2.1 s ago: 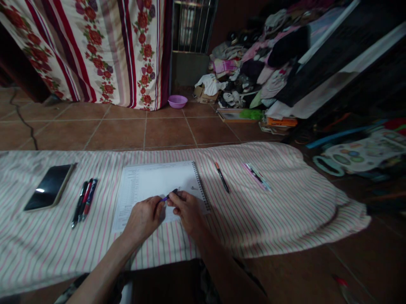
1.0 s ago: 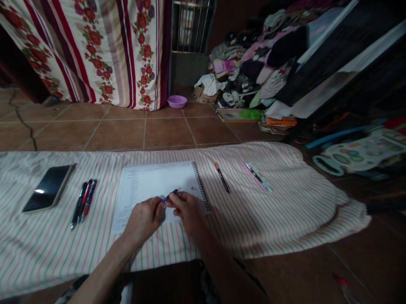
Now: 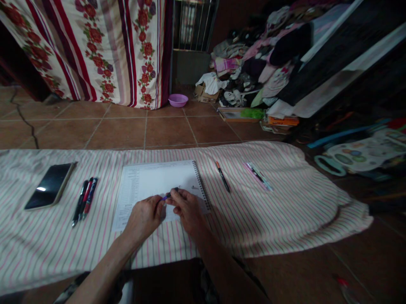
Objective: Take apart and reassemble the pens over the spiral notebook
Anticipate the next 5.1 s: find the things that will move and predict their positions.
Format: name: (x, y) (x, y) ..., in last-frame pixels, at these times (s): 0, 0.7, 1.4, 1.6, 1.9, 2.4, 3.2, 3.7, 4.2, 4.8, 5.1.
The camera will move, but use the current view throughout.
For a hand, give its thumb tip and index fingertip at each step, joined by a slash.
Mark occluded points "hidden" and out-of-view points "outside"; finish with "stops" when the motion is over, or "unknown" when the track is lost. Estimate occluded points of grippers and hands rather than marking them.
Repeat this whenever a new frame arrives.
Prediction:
purple pen barrel: (164, 198) (165, 198) (163, 198) (163, 200) (163, 199) (161, 200) (158, 201) (158, 202) (155, 201) (149, 196) (151, 194)
left hand: (162, 201)/(163, 206) (162, 202)/(164, 206) (162, 202)/(163, 205) (162, 203)/(162, 207) (162, 203)/(162, 207) (160, 203)/(160, 207) (159, 204)/(158, 208) (159, 204)/(158, 208) (155, 204)/(155, 205) (149, 199)/(150, 195) (149, 196)/(151, 193)
right hand: (172, 190)/(170, 194) (170, 192)/(171, 196) (172, 192)/(172, 192) (172, 191)/(172, 191) (172, 191)/(172, 192) (172, 190)/(173, 191) (172, 189)/(173, 191) (174, 189)/(175, 189) (179, 186)/(179, 187) stops

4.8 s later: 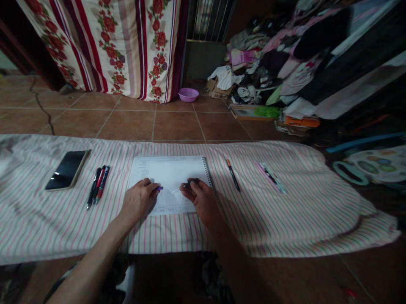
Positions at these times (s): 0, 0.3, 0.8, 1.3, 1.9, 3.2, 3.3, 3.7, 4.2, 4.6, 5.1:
purple pen barrel: (159, 188) (160, 187) (158, 184) (154, 183) (152, 181) (148, 181) stops
left hand: (158, 191)/(159, 188) (159, 188)/(160, 185) (159, 186)/(160, 182) (153, 185)/(155, 181) (148, 184)/(152, 179) (143, 182)/(152, 180) (143, 182)/(151, 180) (140, 183)/(149, 181) (142, 184)/(151, 182) (142, 183)/(150, 182) (147, 181)/(152, 179)

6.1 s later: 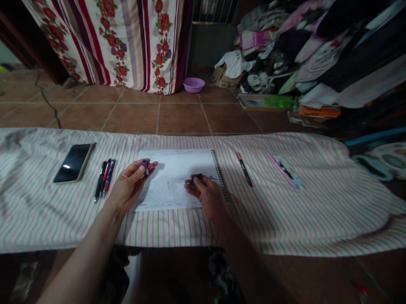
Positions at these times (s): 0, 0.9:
left hand: (146, 166)/(147, 162) (139, 163)/(138, 158)

